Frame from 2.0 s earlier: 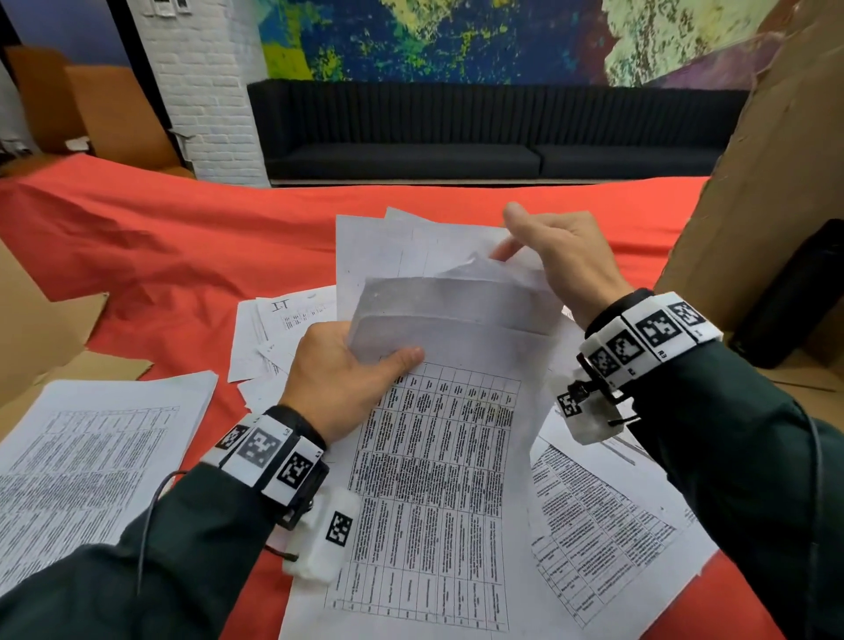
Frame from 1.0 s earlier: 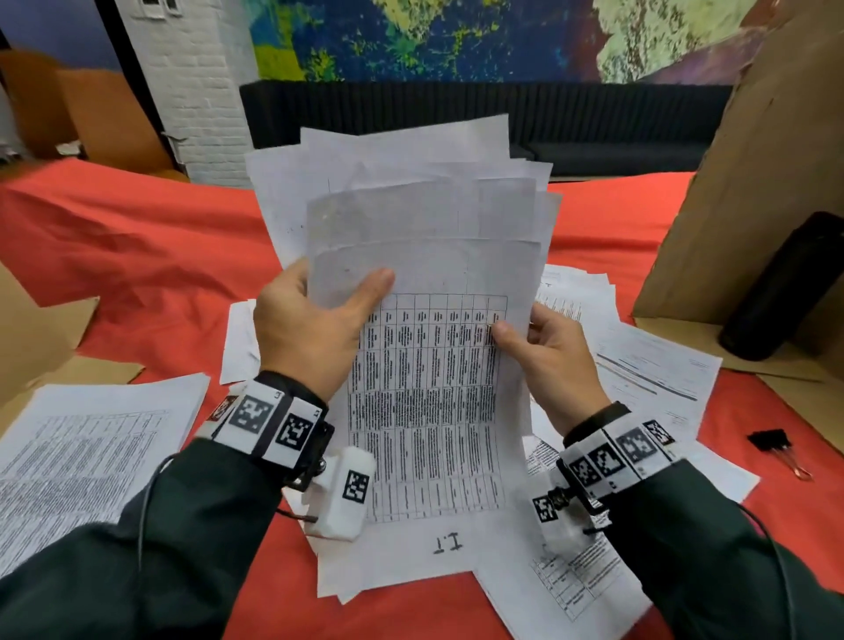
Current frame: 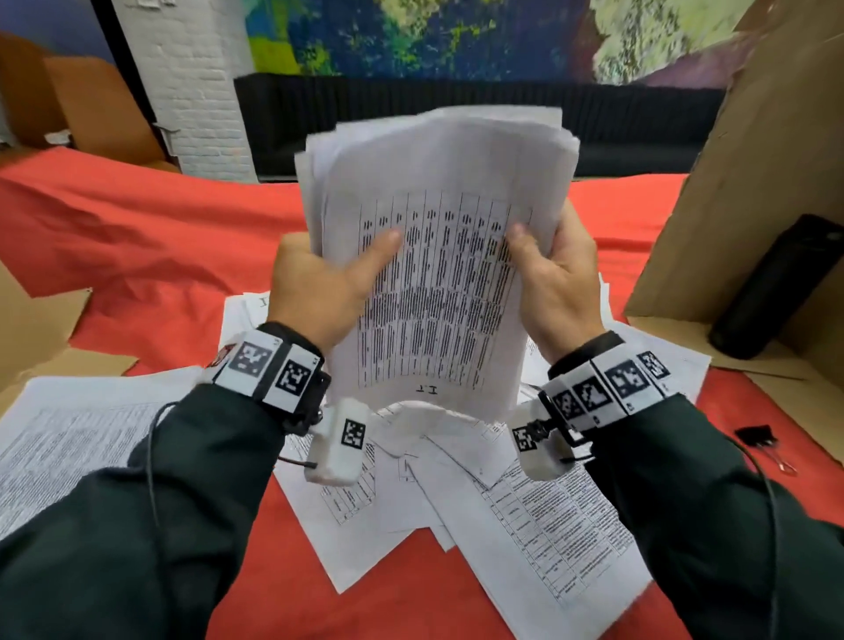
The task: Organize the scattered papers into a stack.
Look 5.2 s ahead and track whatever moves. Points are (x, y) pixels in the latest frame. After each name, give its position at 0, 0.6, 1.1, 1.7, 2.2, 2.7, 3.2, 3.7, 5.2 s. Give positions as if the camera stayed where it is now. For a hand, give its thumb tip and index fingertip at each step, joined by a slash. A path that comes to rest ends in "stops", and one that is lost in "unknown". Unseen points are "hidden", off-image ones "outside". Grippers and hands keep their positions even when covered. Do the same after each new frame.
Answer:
bundle of printed sheets marked IT: (433, 284) (424, 298) (428, 304) (432, 306) (461, 238) (446, 342) (454, 366) (441, 352) (440, 257)
left hand: (399, 235)/(380, 241) (371, 199)/(360, 194) (405, 199)/(385, 185) (416, 187)/(400, 197) (345, 278)/(306, 258) (372, 328)/(354, 306) (367, 332)/(350, 323) (372, 326)/(349, 310) (399, 236)/(377, 243)
right hand: (514, 226)/(509, 203) (512, 217)/(541, 187) (534, 218)/(548, 143) (505, 223)/(509, 206) (598, 188)/(617, 194) (536, 330)/(544, 324) (540, 342)/(542, 327) (537, 338)/(547, 316) (502, 237)/(500, 234)

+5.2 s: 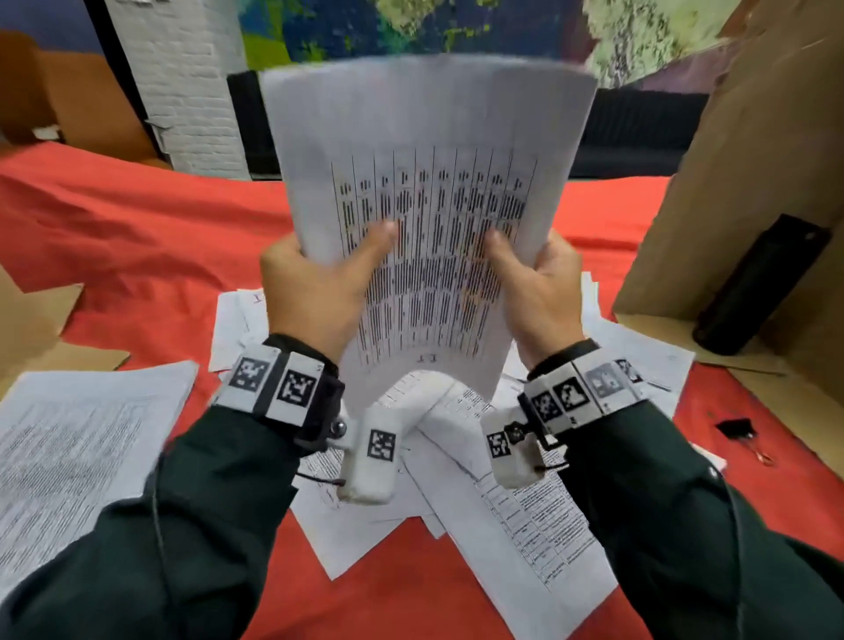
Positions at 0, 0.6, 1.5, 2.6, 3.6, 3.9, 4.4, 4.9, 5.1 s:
bundle of printed sheets marked IT: (427, 244) (235, 272) (29, 509) (43, 475) stops
bundle of printed table sheets: hidden (379, 371) (339, 359) (349, 350) (350, 412) (373, 387) (372, 411) (377, 421) (371, 447)
left hand: (391, 231)/(370, 237) (181, 248)/(167, 245) (11, 478)/outside (312, 362)/(316, 361) (276, 376)/(280, 359) (307, 260)/(288, 258) (335, 396)/(329, 389) (318, 387)/(335, 359) (307, 337)/(327, 366)
right hand: (491, 233)/(489, 229) (443, 306)/(437, 328) (369, 431)/(375, 389) (400, 358)/(400, 365) (411, 387)/(422, 326) (435, 343)/(434, 337) (492, 378)/(493, 336) (444, 361)/(430, 371) (411, 430)/(384, 436)

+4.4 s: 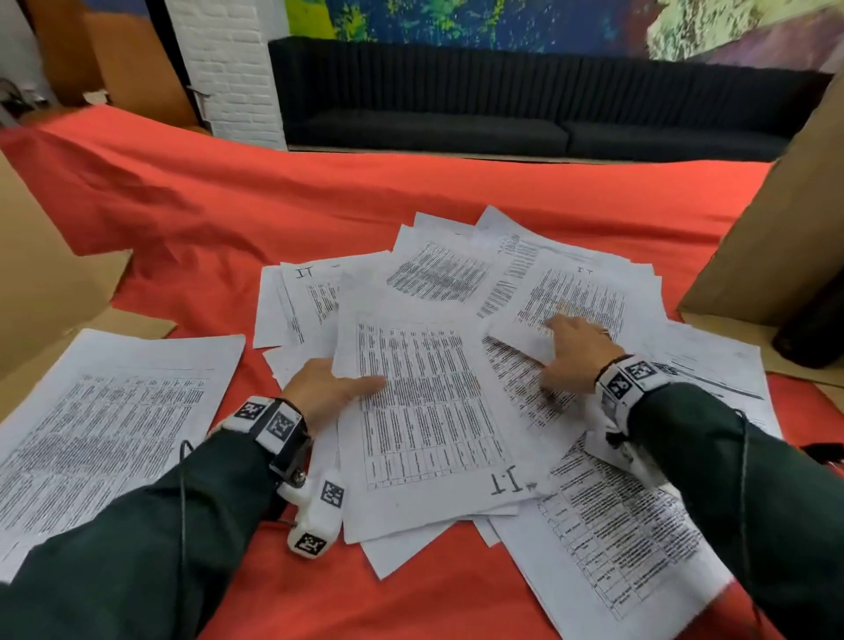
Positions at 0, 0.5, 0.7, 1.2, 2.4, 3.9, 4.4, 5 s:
bundle of printed table sheets: (422, 402) (427, 413) (421, 441) (434, 420) (431, 432) (428, 451) (422, 441) (416, 454)
printed form with dark bars: (712, 369) (712, 369) (712, 369) (693, 378) (433, 415) (424, 458) hidden hidden
left hand: (384, 383)/(376, 375) (366, 372)/(383, 344) (359, 321)/(374, 350) (385, 412)/(380, 385) (370, 387)/(372, 380) (361, 386)/(382, 380) (365, 368)/(354, 375) (395, 407)/(374, 393)
right hand: (548, 376)/(549, 330) (500, 355)/(485, 364) (465, 427)/(435, 430) (585, 375)/(610, 346) (599, 353)/(645, 342) (648, 269)/(648, 263) (563, 353)/(557, 341) (567, 268)/(565, 273)

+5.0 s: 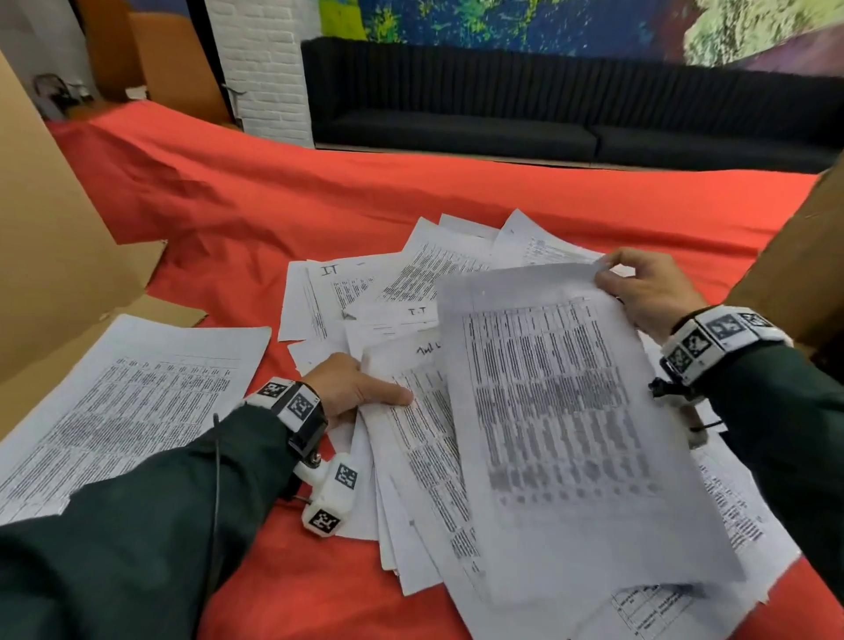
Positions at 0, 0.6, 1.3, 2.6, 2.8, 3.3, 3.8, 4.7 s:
bundle of printed table sheets: (435, 455) (477, 456) hidden (552, 295) (522, 295) (516, 290) (214, 302) (130, 452)
left hand: (416, 407)/(394, 391) (411, 394)/(390, 375) (462, 109)/(445, 108) (448, 258)/(421, 254) (446, 295)/(422, 299) (436, 306)/(423, 318) (165, 304)/(138, 310) (149, 380)/(111, 331)
right hand: (597, 274)/(594, 279) (496, 320)/(495, 323) (632, 151)/(628, 148) (567, 265)/(574, 250) (549, 286)/(552, 265) (547, 312)/(546, 311) (477, 402)/(494, 391) (468, 416)/(488, 393)

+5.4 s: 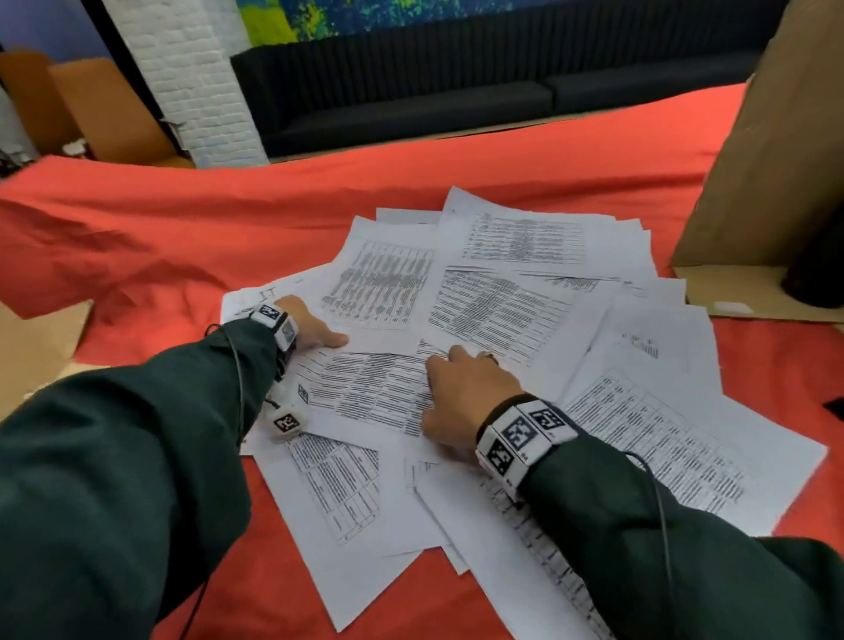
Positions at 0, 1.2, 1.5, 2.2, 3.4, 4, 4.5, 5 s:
sheaf of white printed papers: (376, 389) (389, 430) (316, 425) (319, 511) (391, 370) (368, 418) (362, 425) (374, 428)
printed table sheet marked Admin: (498, 317) (521, 224) (481, 225) (368, 440) (398, 322) (371, 386) (365, 391) hidden
left hand: (346, 336)/(301, 329) (312, 359)/(280, 382) (249, 300)/(200, 324) (260, 370)/(254, 391) (192, 242)/(249, 281) (319, 408)/(308, 402) (309, 422)/(305, 410) (262, 339)/(297, 378)
right hand: (431, 416)/(436, 387) (560, 254)/(549, 236) (481, 270)/(446, 246) (375, 478)/(407, 442) (442, 307)/(445, 297) (631, 524)/(557, 469) (549, 422)/(558, 402) (459, 342)/(460, 345)

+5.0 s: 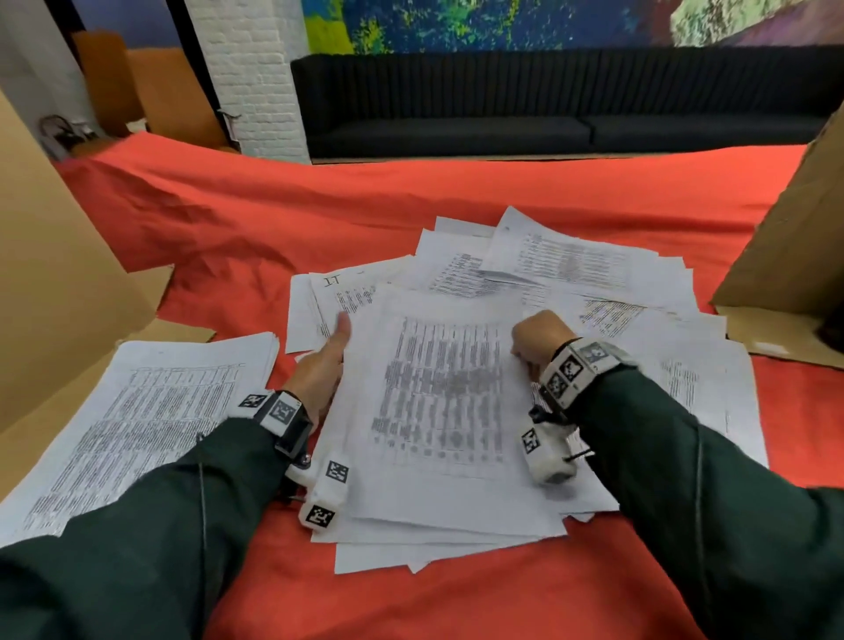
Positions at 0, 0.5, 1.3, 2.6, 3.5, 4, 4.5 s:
sheaf of white printed papers: (435, 409) (410, 408) (419, 406) (418, 401) (438, 391) (491, 150) (498, 261)
left hand: (356, 314)/(366, 356) (368, 374)/(363, 375) (357, 374)/(382, 368) (372, 372)/(357, 348) (393, 362)/(384, 341) (429, 168)/(339, 112) (444, 242)/(430, 226)
right hand: (517, 344)/(519, 346) (556, 348)/(548, 297) (580, 294)/(573, 305) (556, 281)/(562, 266) (491, 373)/(511, 333) (577, 155)/(615, 123) (595, 220)/(621, 214)

